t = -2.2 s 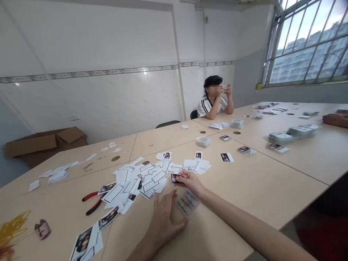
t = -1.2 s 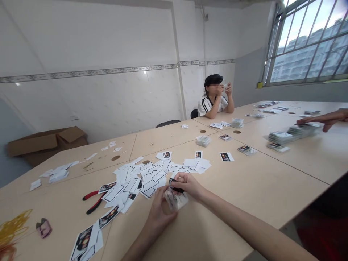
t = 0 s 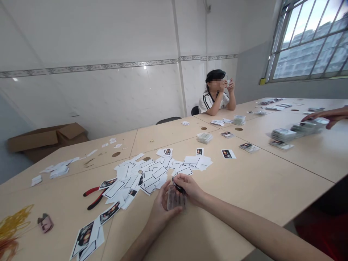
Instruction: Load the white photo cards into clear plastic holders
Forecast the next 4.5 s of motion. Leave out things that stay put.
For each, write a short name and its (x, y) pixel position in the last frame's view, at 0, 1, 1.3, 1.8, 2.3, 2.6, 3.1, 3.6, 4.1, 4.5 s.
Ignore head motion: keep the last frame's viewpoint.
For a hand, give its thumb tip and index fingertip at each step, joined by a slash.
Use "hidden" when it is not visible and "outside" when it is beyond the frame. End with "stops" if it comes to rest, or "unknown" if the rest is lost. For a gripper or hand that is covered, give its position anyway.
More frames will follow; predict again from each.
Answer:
white photo card: (179, 186) (179, 184) (176, 187) (176, 191) (175, 189) (178, 182) (195, 162) (176, 191) stops
left hand: (181, 208)/(171, 180) (176, 208)/(174, 183) (178, 210)/(168, 180) (178, 209)/(164, 178) (177, 210)/(167, 180) (177, 208)/(167, 180) (178, 209)/(168, 180) (178, 209)/(165, 179) stops
right hand: (175, 177)/(176, 183) (175, 178)/(176, 183) (172, 184)/(175, 187) (172, 190)/(170, 190) (173, 184)/(174, 188) (175, 178)/(176, 181) (192, 156)/(191, 158) (172, 190)/(173, 192) (174, 188)/(174, 191) (174, 189)/(176, 192)

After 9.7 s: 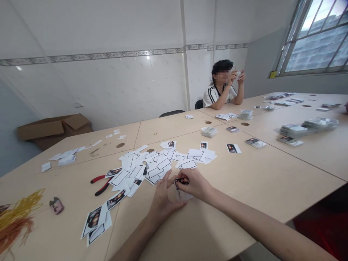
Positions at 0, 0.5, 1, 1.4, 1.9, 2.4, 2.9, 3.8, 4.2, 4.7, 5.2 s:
clear plastic holder: (183, 190) (181, 188) (178, 185) (178, 183) stops
white photo card: (182, 182) (178, 180) (176, 179) (176, 177) (176, 175) (176, 176) stops
left hand: (185, 201)/(170, 170) (180, 195)/(176, 175) (177, 191)/(174, 178) (177, 191)/(172, 178) (176, 189)/(170, 178) (178, 190)/(172, 179) (178, 189)/(173, 179) stops
right hand: (181, 183)/(181, 184) (183, 176)/(179, 175) (178, 175)/(178, 176) (180, 172)/(179, 174) (183, 169)/(181, 171) stops

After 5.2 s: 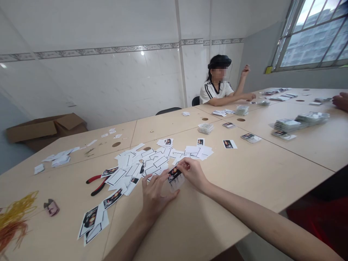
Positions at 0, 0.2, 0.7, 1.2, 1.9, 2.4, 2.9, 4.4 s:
right hand: (179, 166)/(178, 168) (179, 166)/(178, 169) (179, 166)/(180, 162) (178, 166)/(181, 161) (183, 159)/(185, 162) (172, 174)/(173, 163) (170, 180)/(173, 162) (172, 175)/(174, 163)

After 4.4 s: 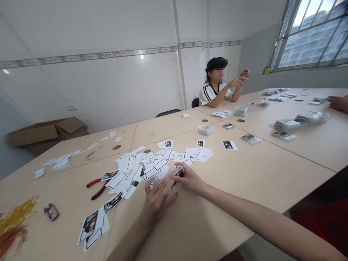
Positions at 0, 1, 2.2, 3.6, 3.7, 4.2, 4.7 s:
clear plastic holder: (177, 180) (176, 180) (173, 180) (165, 178) (166, 174) (181, 176) (178, 178)
white photo card: (178, 175) (176, 177) (173, 178) (162, 173) (163, 172) (179, 182) (176, 181)
left hand: (173, 188)/(175, 183) (173, 188)/(172, 183) (174, 189)/(171, 185) (170, 187)/(155, 178) (172, 188)/(157, 178) (181, 197)/(168, 172) (179, 192)/(168, 173)
right hand: (173, 178)/(174, 166) (174, 173)/(174, 163) (176, 170)/(173, 163) (175, 177)/(174, 167) (177, 171)/(178, 162) (182, 163)/(183, 161) (180, 167)/(183, 170)

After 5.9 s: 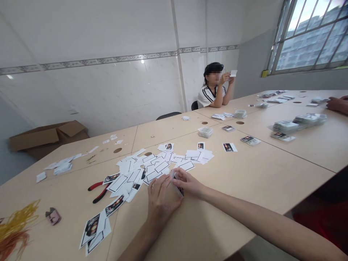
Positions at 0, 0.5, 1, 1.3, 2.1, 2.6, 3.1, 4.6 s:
right hand: (174, 182)/(172, 174) (174, 183)/(175, 174) (176, 178)/(177, 173) (177, 177)/(177, 173) (174, 180)/(176, 174) (173, 185)/(176, 178) (175, 179)/(178, 176) (174, 180)/(181, 178)

